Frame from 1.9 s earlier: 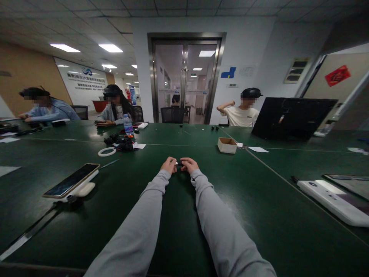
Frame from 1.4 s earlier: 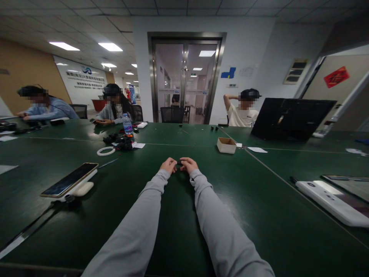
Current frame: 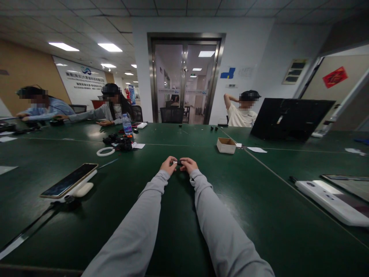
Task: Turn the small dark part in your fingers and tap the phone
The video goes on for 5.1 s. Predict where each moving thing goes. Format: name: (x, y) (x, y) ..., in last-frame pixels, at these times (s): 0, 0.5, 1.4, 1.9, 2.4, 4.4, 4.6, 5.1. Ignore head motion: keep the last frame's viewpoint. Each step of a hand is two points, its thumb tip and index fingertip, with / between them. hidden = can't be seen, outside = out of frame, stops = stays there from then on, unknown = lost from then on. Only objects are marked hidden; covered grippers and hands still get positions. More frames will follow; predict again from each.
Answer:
small black plastic part: (179, 162) (177, 168) (265, 211) (287, 218) (291, 217) (294, 214) stops
small black plastic part: (69, 201) (69, 201) (68, 200) (68, 199) (100, 187) (174, 163) (176, 160) (178, 161)
left hand: (176, 164)/(176, 161) (176, 165)/(175, 166) (105, 178)/(102, 171) (74, 193)/(72, 192) (115, 188)/(116, 185) (175, 160)/(175, 160) (175, 156)/(174, 157) (178, 161)/(177, 159)
right hand: (181, 162)/(181, 160) (177, 172)/(179, 167) (269, 208)/(267, 202) (289, 212)/(293, 209) (297, 218)/(289, 207) (250, 166)/(265, 146) (191, 158)/(194, 154) (181, 161)/(181, 159)

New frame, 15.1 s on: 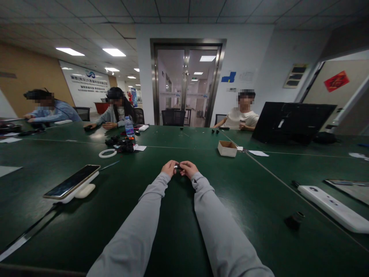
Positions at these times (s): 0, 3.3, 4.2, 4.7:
small black plastic part: (297, 219) (189, 165) (181, 164) (180, 162)
small black plastic part: (179, 166) hidden (74, 205) (74, 205)
left hand: (175, 161)/(178, 164) (116, 172)/(117, 165) (179, 160)/(180, 160) (178, 159)/(178, 161)

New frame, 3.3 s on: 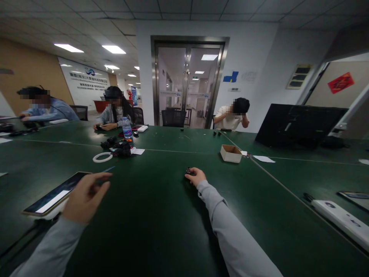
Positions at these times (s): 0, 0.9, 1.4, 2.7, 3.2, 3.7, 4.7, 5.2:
small black plastic part: (190, 172) (181, 171) stops
left hand: (107, 186)/(108, 176) (179, 166)/(180, 166) stops
right hand: (186, 176)/(187, 173) (180, 175)/(179, 169) (181, 172)/(181, 166) (181, 169)/(181, 166) stops

